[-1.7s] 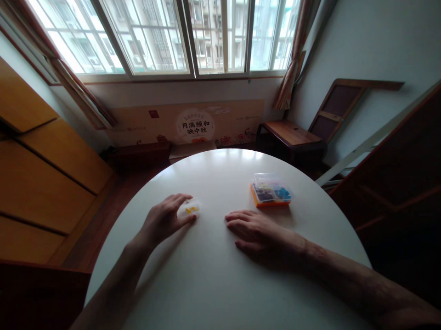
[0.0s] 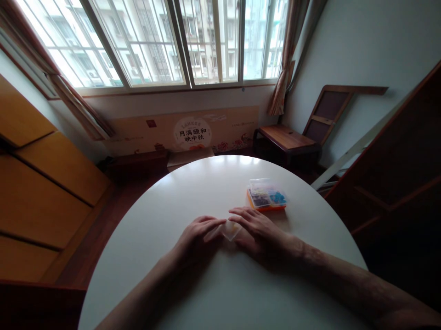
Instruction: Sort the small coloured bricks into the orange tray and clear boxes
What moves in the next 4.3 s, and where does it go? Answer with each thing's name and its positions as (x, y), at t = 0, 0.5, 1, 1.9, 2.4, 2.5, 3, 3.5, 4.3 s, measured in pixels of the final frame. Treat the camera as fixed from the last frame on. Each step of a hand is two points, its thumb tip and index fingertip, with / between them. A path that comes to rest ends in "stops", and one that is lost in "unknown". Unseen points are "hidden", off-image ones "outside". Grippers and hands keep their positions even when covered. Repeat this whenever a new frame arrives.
small clear plastic box: (230, 229) (257, 201) (272, 198) (265, 194) (270, 200) (272, 203) (274, 208) (270, 208) (274, 229)
bunch of bright yellow bricks: hidden (255, 204) hidden hidden hidden (270, 205) (273, 209) hidden hidden
right hand: (237, 241)/(228, 222) (258, 212)/(255, 199) (272, 204)/(269, 195) (261, 204)/(255, 182) (265, 210)/(257, 188) (266, 211)/(258, 190) (271, 216)/(264, 202) (273, 213)/(266, 207) (272, 235)/(258, 224)

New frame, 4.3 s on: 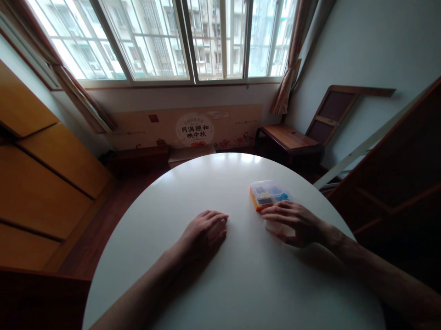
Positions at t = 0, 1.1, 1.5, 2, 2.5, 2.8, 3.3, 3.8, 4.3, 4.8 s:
small clear plastic box: (279, 226) (275, 187) (274, 186) stops
left hand: (224, 232)/(229, 220) (243, 223)/(243, 200) (262, 197)/(258, 182) (267, 197)/(262, 182) (240, 215)/(237, 194) (227, 258)/(228, 214) (227, 266)/(231, 218) (227, 267)/(231, 218) (227, 262)/(232, 220) (230, 232)/(232, 210)
right hand: (276, 232)/(263, 220) (283, 193)/(277, 174) (284, 191)/(278, 176) (285, 190)/(280, 175) (292, 201)/(291, 182) (253, 262)/(237, 227) (249, 263)/(235, 222) unknown

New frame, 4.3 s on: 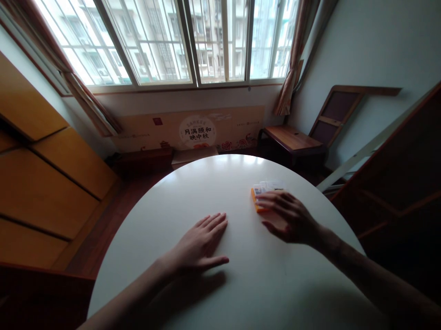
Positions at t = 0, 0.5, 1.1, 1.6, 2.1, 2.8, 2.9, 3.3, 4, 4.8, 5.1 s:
small clear plastic box: (274, 187) (275, 185) (219, 227) (219, 220) (217, 219) (218, 220) (219, 220) (217, 220) (223, 218) (222, 213) (190, 200)
left hand: (226, 264)/(232, 221) (229, 234)/(231, 211) (218, 238)/(226, 214) (226, 234)/(217, 210) (222, 223)/(218, 213) (219, 229)/(218, 215) (219, 225)/(218, 215) (219, 225)/(219, 215) (213, 226)/(220, 212) (211, 227)/(223, 218) (195, 208)/(186, 191)
right hand: (264, 221)/(253, 202) (275, 191)/(270, 177) (227, 235)/(218, 218) (227, 232)/(226, 207) (221, 238)/(221, 210) (223, 230)/(223, 219) (223, 229)/(223, 218) (225, 225)/(223, 221) (237, 217)/(227, 211) (237, 217)/(226, 208) (232, 224)/(228, 203)

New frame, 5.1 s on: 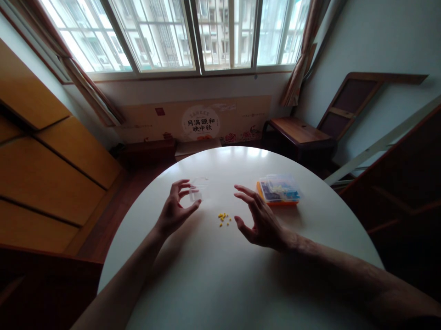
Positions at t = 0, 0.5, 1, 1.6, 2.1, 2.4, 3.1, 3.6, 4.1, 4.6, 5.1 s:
small clear plastic box: (195, 192) (179, 195) stops
clear box for pale yellow bricks: (276, 184) (280, 185) (280, 182) (232, 215) (233, 212) (232, 216) (233, 208) (236, 208) (236, 205) (218, 191) (200, 194)
left hand: (200, 201)/(190, 183) (183, 203)/(177, 195) (183, 200)/(171, 182) (230, 228)/(226, 209) (228, 224)/(226, 207) (229, 226)/(228, 206) (222, 220)/(223, 198) (219, 222)/(231, 210) (215, 220)/(230, 213) (206, 207)/(207, 198) (180, 199)/(181, 200)
right hand: (240, 218)/(235, 196) (277, 197)/(271, 175) (278, 190)/(274, 173) (234, 228)/(232, 209) (239, 222)/(228, 207) (242, 216)/(231, 205) (249, 207)/(240, 201) (251, 209)/(242, 204) (252, 209)/(244, 205) (232, 181)/(226, 177) (205, 178)/(202, 177)

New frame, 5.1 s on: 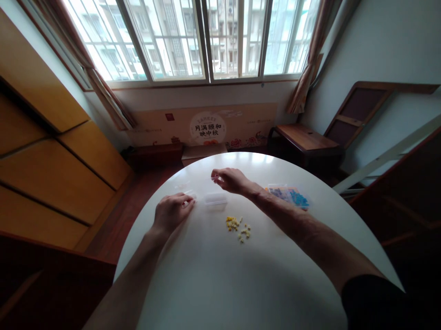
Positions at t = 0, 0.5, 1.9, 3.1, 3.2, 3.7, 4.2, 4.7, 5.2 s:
clear box for dark bricks: (277, 193) (277, 193) (274, 195) (236, 217) (237, 215) (234, 215) (234, 217) (234, 217) (241, 218)
bunch of dark brown bricks: (281, 196) (281, 196) (274, 196) (236, 217) (237, 216) (232, 216) (233, 217) (234, 217) (241, 219)
left hand: (193, 201)/(194, 202) (193, 198)/(192, 197) (224, 215)/(226, 203) (233, 230)/(237, 205) (235, 230)/(234, 203) (233, 227)/(229, 209) (235, 229)/(233, 210) (236, 228)/(235, 209) (237, 230)/(235, 205)
right hand: (216, 181)/(213, 180) (210, 185)/(206, 176) (282, 208)/(275, 187) (240, 229)/(241, 207) (240, 227)/(242, 206) (241, 225)/(236, 208) (242, 225)/(237, 213) (243, 224)/(237, 213) (249, 215)/(244, 209)

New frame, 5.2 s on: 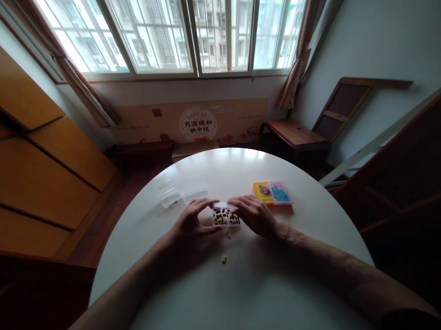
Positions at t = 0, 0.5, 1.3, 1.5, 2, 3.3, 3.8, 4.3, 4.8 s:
clear box for dark bricks: (225, 215) (224, 210) (222, 218) (226, 226) (230, 232) (225, 191) (219, 189) stops
bunch of dark brown bricks: (225, 216) (224, 212) (223, 214) (224, 218) (228, 232) stops
left hand: (221, 227)/(219, 202) (216, 219)/(215, 197) (213, 220)/(219, 202) (211, 221)/(222, 208) (208, 221)/(222, 213) (194, 203)/(195, 194) (191, 199)/(198, 196) (196, 200)/(198, 191) (206, 204)/(209, 197)
right hand: (232, 212)/(227, 206) (236, 206)/(228, 200) (235, 211)/(232, 212) (237, 220)/(233, 221) (240, 227)/(235, 227) (232, 182)/(229, 182) (226, 180)/(221, 178) (251, 183)/(249, 174) (277, 205)/(270, 184)

